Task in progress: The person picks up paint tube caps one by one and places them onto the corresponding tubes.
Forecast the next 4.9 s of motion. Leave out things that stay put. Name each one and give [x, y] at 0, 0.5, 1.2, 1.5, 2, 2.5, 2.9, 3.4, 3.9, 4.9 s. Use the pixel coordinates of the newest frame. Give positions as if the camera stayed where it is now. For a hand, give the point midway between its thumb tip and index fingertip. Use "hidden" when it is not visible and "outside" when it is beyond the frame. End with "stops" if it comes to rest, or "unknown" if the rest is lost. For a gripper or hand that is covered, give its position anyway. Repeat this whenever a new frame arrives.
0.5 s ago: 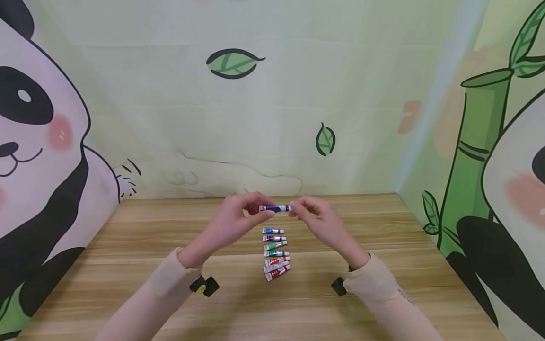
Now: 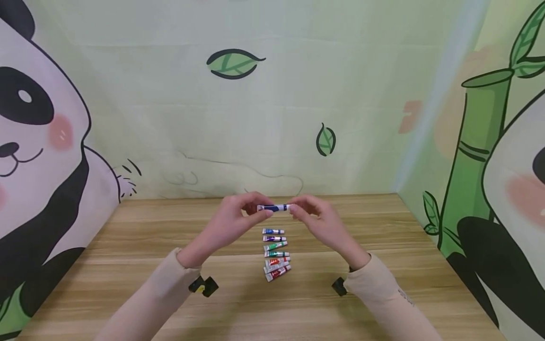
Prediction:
dark blue paint tube: [273, 207] [273, 209] [275, 209] [275, 205] [270, 206] [273, 204] [273, 203] [270, 200] [269, 191] [270, 190]
small white tube cap: [290, 207] [289, 208] [291, 208] [290, 204] [286, 207] [288, 204] [289, 203] [285, 201] [284, 192] [282, 189]
left hand: [270, 208] [269, 210] [271, 210] [271, 205] [268, 204] [269, 204] [270, 202] [266, 198] [262, 189] [261, 189]
right hand: [285, 205] [284, 206] [286, 207] [285, 203] [281, 207] [284, 205] [284, 202] [282, 202] [279, 192] [279, 188]

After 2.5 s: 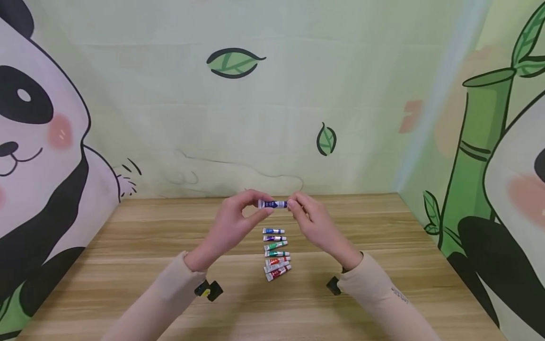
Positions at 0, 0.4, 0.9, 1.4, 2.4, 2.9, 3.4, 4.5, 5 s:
dark blue paint tube: [273, 204] [273, 203] [270, 199] [270, 191] [270, 190] [271, 202] [271, 213] [272, 224] [272, 224]
small white tube cap: [289, 204] [290, 203] [285, 201] [284, 192] [282, 189] [282, 201] [281, 212] [283, 224] [283, 224]
left hand: [270, 204] [270, 202] [266, 198] [262, 189] [261, 189] [261, 200] [260, 210] [262, 219] [262, 219]
right hand: [284, 205] [284, 202] [282, 201] [280, 191] [279, 187] [278, 199] [279, 208] [280, 221] [280, 221]

